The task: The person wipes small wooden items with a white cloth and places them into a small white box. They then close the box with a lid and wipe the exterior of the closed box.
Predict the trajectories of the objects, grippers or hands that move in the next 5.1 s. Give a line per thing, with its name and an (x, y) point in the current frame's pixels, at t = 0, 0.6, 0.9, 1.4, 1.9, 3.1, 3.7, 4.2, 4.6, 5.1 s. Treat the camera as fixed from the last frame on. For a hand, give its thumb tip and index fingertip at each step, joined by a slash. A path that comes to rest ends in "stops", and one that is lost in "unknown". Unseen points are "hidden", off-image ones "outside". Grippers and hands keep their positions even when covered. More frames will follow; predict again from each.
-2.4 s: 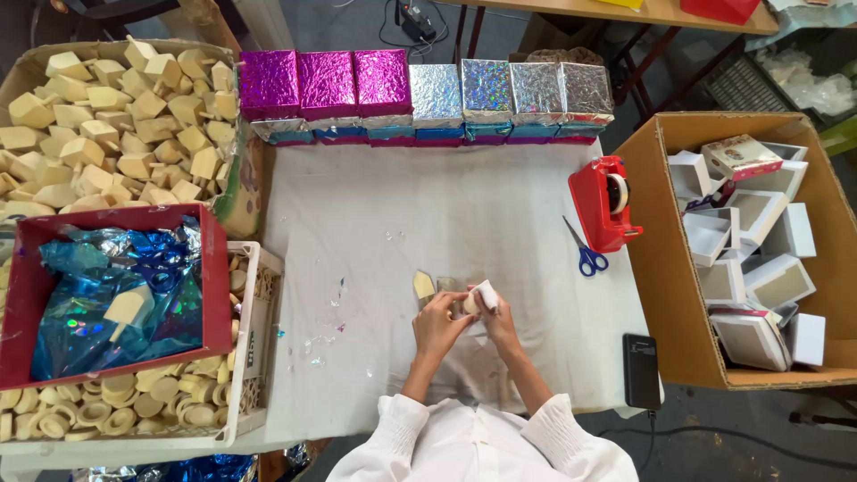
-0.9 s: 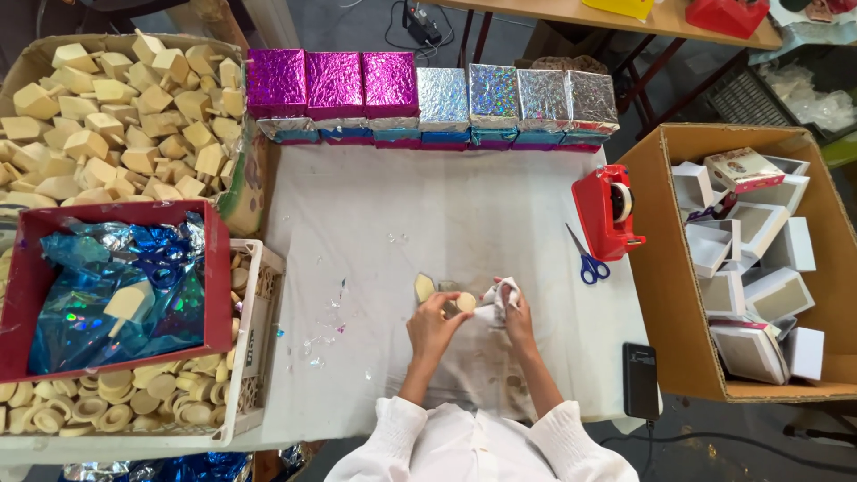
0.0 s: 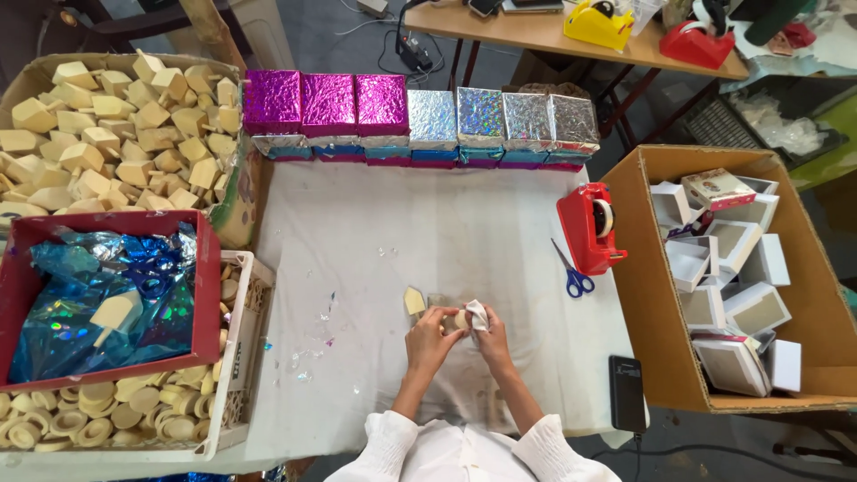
white cloth: (477, 315) (475, 321) (485, 320) (478, 321) (475, 320) (464, 320) (466, 321) (462, 327) (478, 323) (490, 320)
small round wooden cup: (461, 320) (461, 326) (470, 325) (465, 328) (460, 325) (451, 326) (453, 329) (447, 335) (451, 330) (479, 327)
left hand: (466, 332)/(456, 314) (468, 336)/(463, 320) (475, 339)/(464, 324) (472, 342)/(460, 325) (467, 340)/(455, 323) (457, 337)/(447, 320) (456, 341)/(445, 327) (457, 345)/(447, 329) (456, 342)/(442, 329) (453, 327)/(451, 329)
right hand: (470, 316)/(466, 305) (470, 324)/(464, 308) (484, 311)/(476, 304) (473, 313)/(464, 309) (469, 313)/(460, 310) (457, 312)/(453, 308) (458, 317)/(454, 314) (453, 327)/(449, 318) (473, 312)/(468, 308) (484, 317)/(479, 310)

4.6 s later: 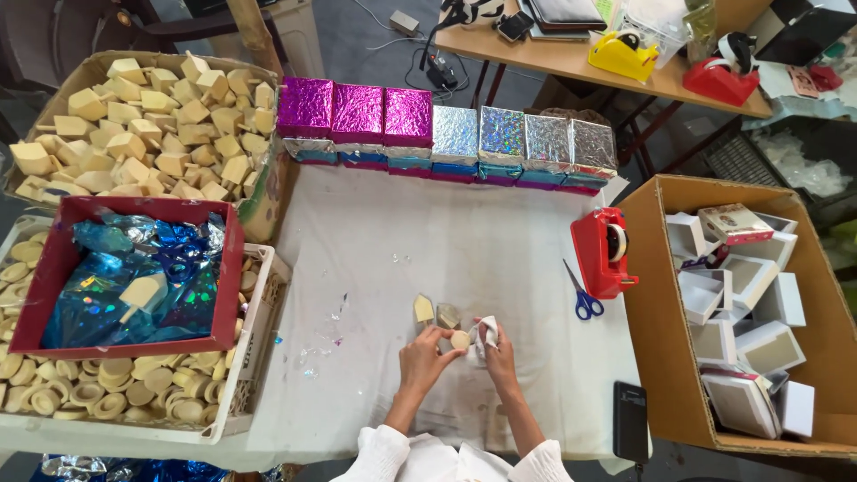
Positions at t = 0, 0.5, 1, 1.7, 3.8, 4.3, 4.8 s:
small round wooden cup: (459, 340) (487, 340) (473, 340) (462, 337) (486, 341) (491, 336) (484, 336)
left hand: (464, 352)/(451, 338) (461, 337)/(460, 339) (474, 355)/(470, 330) (469, 342)/(468, 324) unknown
right hand: (482, 324)/(477, 320) (492, 331)/(487, 323) (485, 323)/(473, 320) (473, 344)/(470, 324) (495, 343)/(497, 323) (498, 343)/(496, 325) (495, 345)/(485, 322)

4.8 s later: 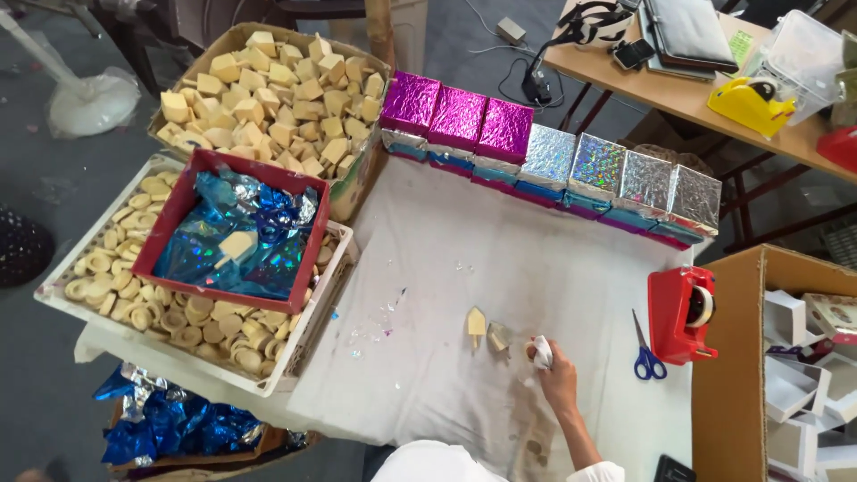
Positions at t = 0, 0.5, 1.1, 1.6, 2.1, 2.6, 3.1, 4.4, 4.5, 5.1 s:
white cloth: (542, 352) (523, 344) (523, 338) (526, 353) (531, 354) (500, 345) (512, 362) (511, 326) (500, 329) (524, 340)
small round wooden cup: (532, 351) (507, 343) (506, 340) (509, 342) (487, 333) hidden hidden hidden hidden hidden
left hand: (28, 339)/(33, 335) (504, 353)/(504, 333) (511, 354)/(507, 329) (512, 357)/(506, 332) (491, 341)/(486, 319) (467, 311)/(492, 319) (480, 330)/(500, 332) unknown
right hand: (541, 363)/(536, 337) (509, 339)/(517, 327) (526, 336)/(507, 330) (516, 343)/(507, 344) (531, 343)/(520, 354) (484, 360)/(501, 328) (506, 359)/(516, 349) (516, 333)/(502, 315) (511, 334)/(491, 315) (520, 334)/(507, 329)

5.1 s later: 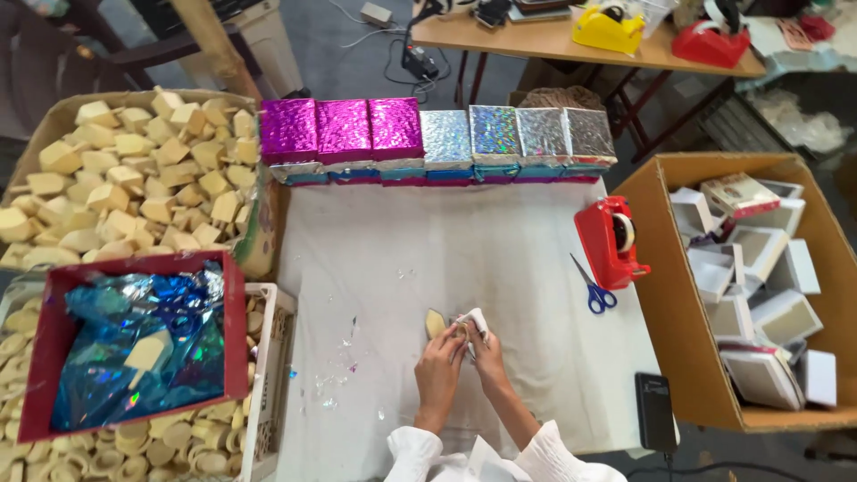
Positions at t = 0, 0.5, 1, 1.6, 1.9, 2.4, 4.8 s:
white cloth: (477, 324) (482, 327) (484, 332) (473, 333) (478, 337) (466, 330) (449, 336)
small round wooden cup: (461, 333) (468, 339) (467, 340) (458, 335) (458, 343) (452, 339) (450, 307)
left hand: (464, 344)/(461, 337) (462, 341)/(459, 335) (468, 347)/(460, 334) (454, 331)/(449, 328) (457, 347)/(451, 335) (459, 350)/(450, 324) (460, 315)/(445, 299)
right hand: (471, 321)/(458, 319) (468, 321)/(470, 327) (475, 327)/(470, 331) (468, 337)/(466, 333) (476, 345)/(476, 331) (466, 339)/(459, 320) unknown

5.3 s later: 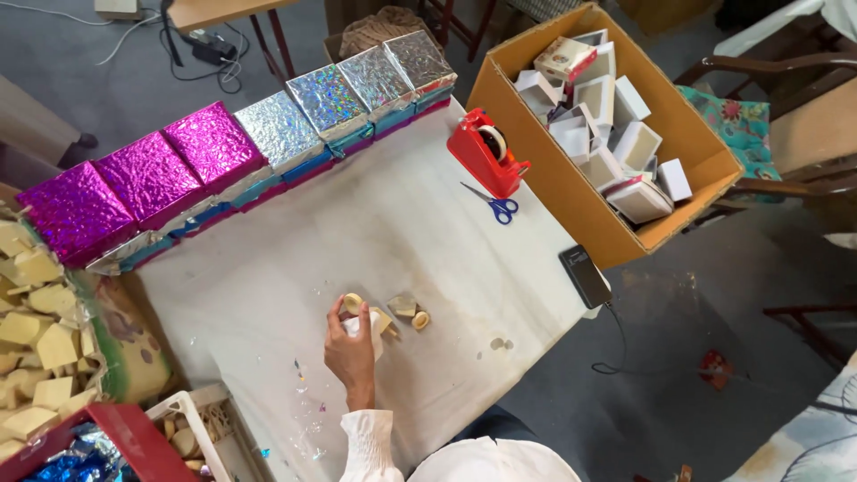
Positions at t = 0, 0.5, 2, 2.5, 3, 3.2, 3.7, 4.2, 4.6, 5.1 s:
white cloth: (364, 332) (375, 336) (422, 304) (418, 305) (420, 311) (420, 288) (407, 300) (410, 302) (408, 302) (503, 252)
small round wooden cup: (352, 304) (351, 304) (391, 321) (389, 311) (391, 313) (374, 313) (394, 317) (402, 322) (395, 321) (302, 375)
left hand: (365, 305)/(343, 298) (361, 307)/(345, 301) (405, 326)/(382, 311) (400, 322)/(381, 302) (403, 324)/(382, 306) (393, 321)/(368, 305) (401, 332)/(380, 309) (411, 335)/(384, 314) (401, 329)/(376, 317) (292, 385)/(303, 359)

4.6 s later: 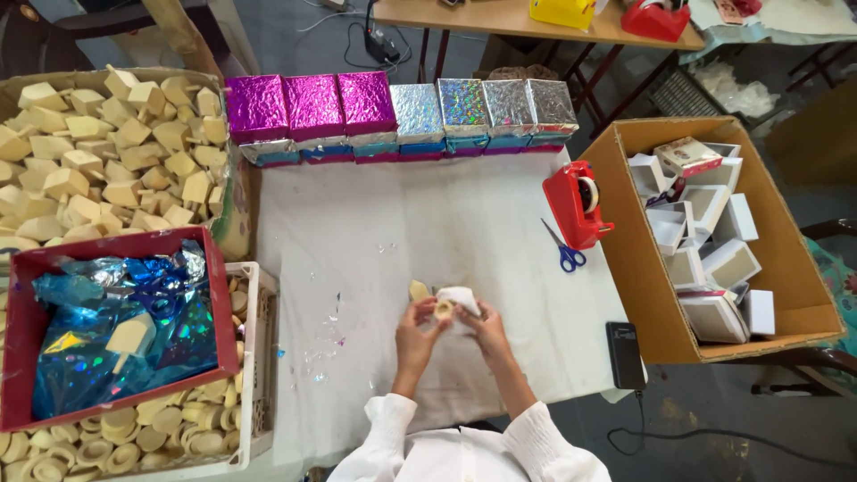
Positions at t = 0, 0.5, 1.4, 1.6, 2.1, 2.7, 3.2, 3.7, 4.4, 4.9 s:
white cloth: (459, 303) (557, 305) (474, 319) (498, 290) (684, 130) (481, 279) (459, 329) (481, 323) (485, 310) (497, 291)
small round wooden cup: (443, 311) (348, 324) (460, 328) (403, 313) (323, 335) (409, 295) (460, 319) (457, 324) (489, 296) (477, 295)
left hand: (446, 317)/(430, 299) (337, 327)/(354, 312) (466, 338)/(453, 312) (415, 323)/(396, 304) (330, 343)/(330, 327) (401, 308)/(396, 300) (472, 328)/(454, 311) (467, 336)/(453, 310) (494, 300)/(481, 279) (483, 304)/(475, 282)
right hand: (465, 306)/(468, 296) (569, 307)/(560, 299) (475, 321)/(469, 316) (506, 289)/(515, 280) (682, 131)/(678, 117) (504, 272)/(491, 268) (469, 319)/(458, 310) (474, 314)/(472, 314) (508, 276)/(473, 280) (491, 282)/(474, 290)

